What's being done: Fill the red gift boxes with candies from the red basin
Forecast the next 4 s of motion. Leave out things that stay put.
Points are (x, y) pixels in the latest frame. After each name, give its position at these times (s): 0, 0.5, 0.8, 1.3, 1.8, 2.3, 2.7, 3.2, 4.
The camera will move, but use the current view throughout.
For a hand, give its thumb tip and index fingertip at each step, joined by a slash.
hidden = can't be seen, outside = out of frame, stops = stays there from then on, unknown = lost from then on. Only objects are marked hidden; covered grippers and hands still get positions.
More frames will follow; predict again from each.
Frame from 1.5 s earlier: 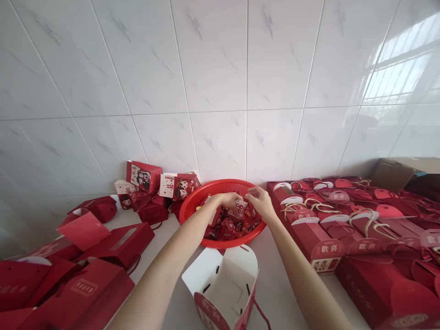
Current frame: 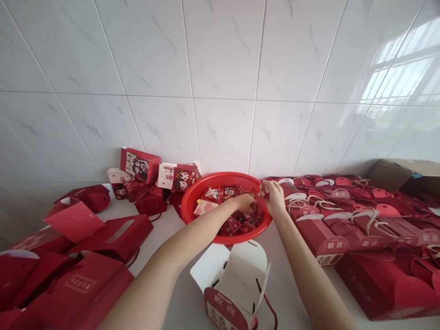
handful of red wrapped candies: (263, 191) (261, 189) (259, 191) (255, 184) (259, 184) (262, 188) (263, 188) (261, 188) (255, 186)
left hand: (252, 214)/(256, 214) (246, 205)/(251, 199) (249, 193)/(251, 183) (256, 192)/(255, 182) (260, 190)/(258, 182) (241, 195)/(247, 193) (239, 204)/(242, 203) (244, 177)/(242, 182) (246, 179)/(248, 181)
right hand: (262, 180)/(268, 186) (262, 178)/(264, 182) (260, 180)/(263, 183) (254, 180)/(259, 184) (257, 178)/(262, 184) (262, 176)/(265, 179) (261, 178)/(262, 180) (260, 183)/(263, 182) (253, 183)/(258, 181)

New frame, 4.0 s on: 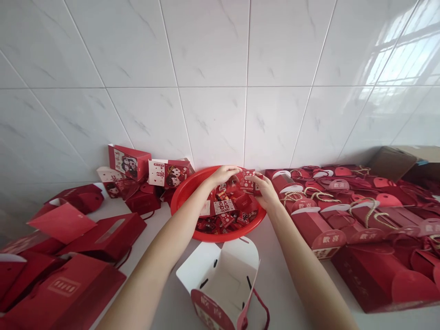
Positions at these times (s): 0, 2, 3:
right hand: (244, 177)/(250, 176) (249, 176)/(253, 176) (241, 187)/(243, 176)

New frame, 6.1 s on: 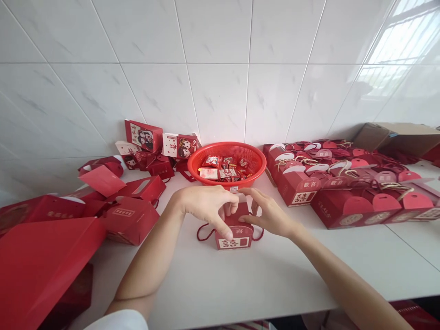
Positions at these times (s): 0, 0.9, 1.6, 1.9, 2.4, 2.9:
red gift box with double-happiness label: (234, 229) (232, 227) (254, 227) (251, 225) (254, 220) (373, 219)
left hand: (233, 239)/(229, 217) (231, 224)/(228, 210) (247, 217)/(253, 193) (253, 186)/(257, 166) (268, 208)/(274, 172) (260, 196)/(263, 172)
right hand: (241, 217)/(238, 194) (248, 221)/(259, 223) (252, 204)/(251, 203) (255, 194)/(253, 197) (255, 194)/(256, 189) (422, 179)/(431, 178)

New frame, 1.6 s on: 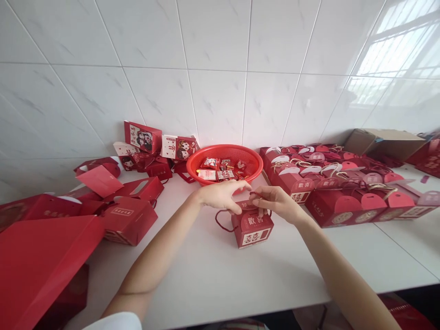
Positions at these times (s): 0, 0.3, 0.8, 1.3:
red gift box with double-happiness label: (252, 225) (249, 221) (252, 216) (355, 212)
left hand: (245, 215)/(251, 193) (251, 184)/(254, 166) (264, 203)/(270, 172) (257, 193)/(260, 172)
right hand: (250, 202)/(248, 202) (252, 192)/(251, 196) (253, 193)/(254, 188) (395, 176)/(403, 175)

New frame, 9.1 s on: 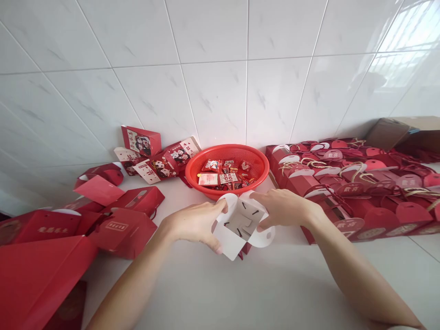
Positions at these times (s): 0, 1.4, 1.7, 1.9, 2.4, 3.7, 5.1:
handful of red and white wrapped candies: hidden hidden hidden hidden hidden (237, 165) (246, 156)
left hand: (221, 256)/(224, 219) (223, 179)/(221, 177) (226, 192)/(236, 180) (225, 179)/(229, 177) (223, 186)/(237, 182) (238, 161)/(230, 168) (229, 171)/(226, 170)
right hand: (260, 228)/(257, 211) (245, 169)/(244, 171) (239, 157)/(239, 159) (239, 157)/(240, 160) (240, 159)/(240, 161) (240, 161)/(241, 157) (245, 154)/(247, 152)

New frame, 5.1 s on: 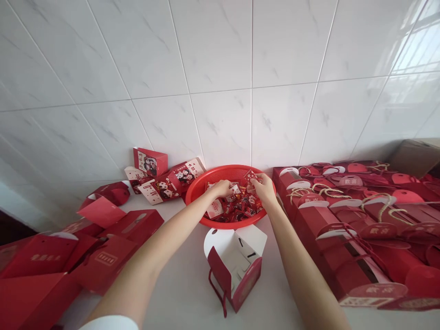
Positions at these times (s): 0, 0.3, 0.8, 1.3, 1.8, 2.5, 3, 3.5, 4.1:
left hand: (234, 195)/(230, 194) (242, 183)/(241, 184) (230, 193)/(232, 194) (229, 203)/(228, 197) (235, 203)/(235, 200) (240, 189)/(238, 189) (244, 176)/(246, 173) (228, 206)/(228, 201) (225, 202)/(230, 196)

